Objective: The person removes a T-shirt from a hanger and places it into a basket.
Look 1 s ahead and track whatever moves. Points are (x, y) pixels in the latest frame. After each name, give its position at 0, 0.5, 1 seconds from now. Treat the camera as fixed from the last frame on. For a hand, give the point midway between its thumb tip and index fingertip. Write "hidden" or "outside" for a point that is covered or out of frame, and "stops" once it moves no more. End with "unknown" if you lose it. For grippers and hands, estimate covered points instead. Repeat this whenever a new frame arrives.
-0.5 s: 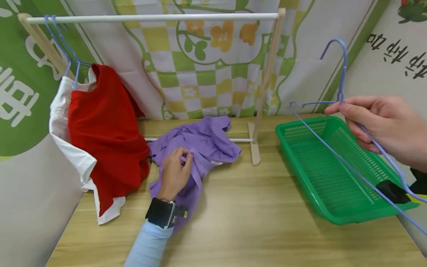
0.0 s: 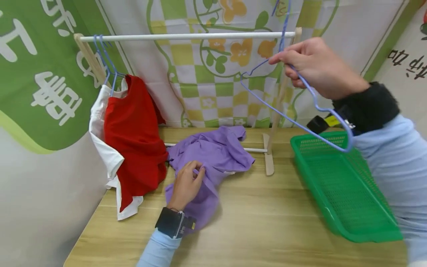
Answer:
blue wire hanger: (294, 89) (263, 99) (255, 97)
left hand: (199, 167) (195, 168) (191, 158)
right hand: (269, 62) (249, 78) unknown

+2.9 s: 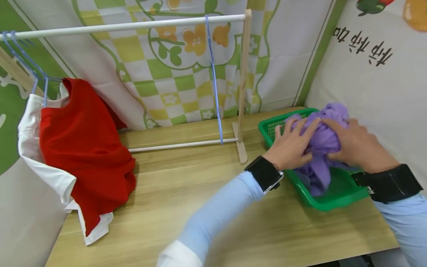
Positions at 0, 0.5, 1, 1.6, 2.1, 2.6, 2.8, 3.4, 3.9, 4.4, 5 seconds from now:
red T-shirt: (85, 148) (85, 148) (95, 144) (95, 147) (97, 141) (161, 166) (171, 169) (172, 169) (165, 173) (169, 171) (170, 169)
blue wire hanger: (47, 83) (47, 83) (41, 81) (52, 80) (75, 60) (147, 125) (165, 143) (182, 146) (181, 143) (187, 149) (195, 176)

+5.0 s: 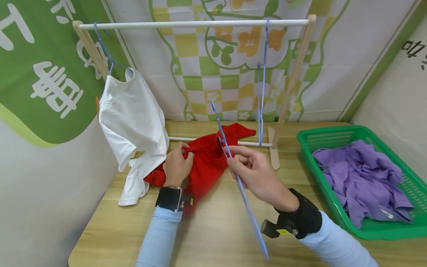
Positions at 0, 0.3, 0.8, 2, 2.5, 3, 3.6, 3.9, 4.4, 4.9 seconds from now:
red T-shirt: (204, 162) (205, 162) (205, 163) (202, 162) (207, 170) (237, 172) (375, 141) (363, 157) (349, 165) (349, 165)
blue wire hanger: (235, 171) (243, 146) (232, 78) (231, 87) (231, 87) (231, 87) (231, 87) (231, 87) (231, 87) (219, 89)
left hand: (185, 151) (183, 153) (185, 157) (188, 160) (200, 171) (236, 166) (356, 132) (343, 147) (237, 128) (180, 132)
right hand: (220, 153) (227, 126) (223, 66) (203, 162) (203, 173) (236, 165) (366, 127) (369, 142) (302, 101) (272, 77)

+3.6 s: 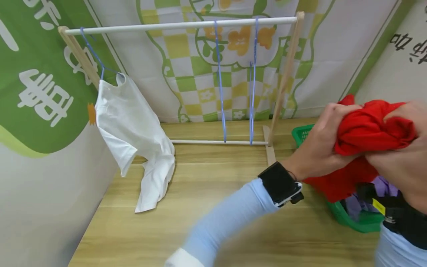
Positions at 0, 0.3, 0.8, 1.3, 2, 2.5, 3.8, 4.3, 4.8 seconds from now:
red T-shirt: (364, 141) (355, 156) (341, 163) stops
white T-shirt: (133, 130) (133, 130) (133, 130) (133, 130) (138, 132) (142, 122) (176, 161) (190, 158) (192, 152)
blue wire hanger: (221, 88) (221, 88) (221, 88) (209, 91) (217, 83) stops
blue wire hanger: (103, 70) (103, 70) (103, 70) (103, 70) (101, 70) (114, 53) (212, 121) (230, 141) (238, 139)
left hand: (348, 131) (336, 145) (230, 129) (172, 136) (93, 98) (101, 96) (196, 144) (214, 158) (216, 160)
right hand: (356, 126) (361, 140) (294, 100) (264, 77) (269, 79) (269, 79) (259, 106) (222, 138) (232, 135)

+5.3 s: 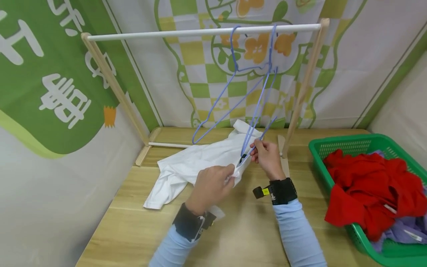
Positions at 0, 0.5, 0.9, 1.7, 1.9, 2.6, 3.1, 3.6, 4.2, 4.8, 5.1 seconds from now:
white T-shirt: (204, 163) (206, 163) (207, 163) (209, 164) (208, 164) (209, 163) stops
blue wire hanger: (254, 150) (260, 150) (264, 148) (263, 148) (264, 147) (261, 154) (265, 162) (278, 174) (294, 153) (289, 98) (282, 95)
left hand: (223, 176) (227, 187) (226, 190) (222, 202) (219, 199) (225, 175) (228, 173) (229, 174) (228, 174) (226, 174) (225, 173)
right hand: (246, 144) (254, 141) (258, 139) (258, 139) (259, 138) (258, 141) (261, 143) (270, 148) (281, 125) (280, 71) (275, 74)

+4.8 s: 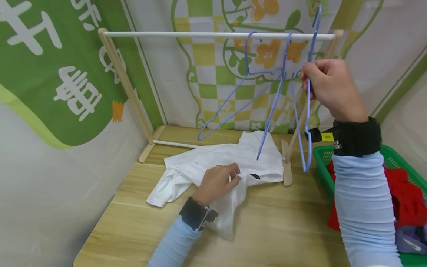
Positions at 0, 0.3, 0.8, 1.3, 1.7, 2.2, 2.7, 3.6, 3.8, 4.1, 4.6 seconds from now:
white T-shirt: (219, 162) (217, 161) (216, 162) (218, 161) (220, 160) (222, 173) (219, 173) (228, 185) (230, 187) (241, 186) (292, 186)
blue wire hanger: (304, 104) (296, 101) (292, 102) (295, 103) (292, 103) stops
left hand: (232, 175) (231, 174) (230, 173) (229, 173) (225, 172) (202, 163) (206, 176) (224, 188) (226, 190) (235, 189) (283, 188)
right hand: (294, 77) (287, 80) (284, 89) (294, 95) (277, 134) (240, 161) (224, 172) (220, 188) (220, 187) (235, 186) (286, 186)

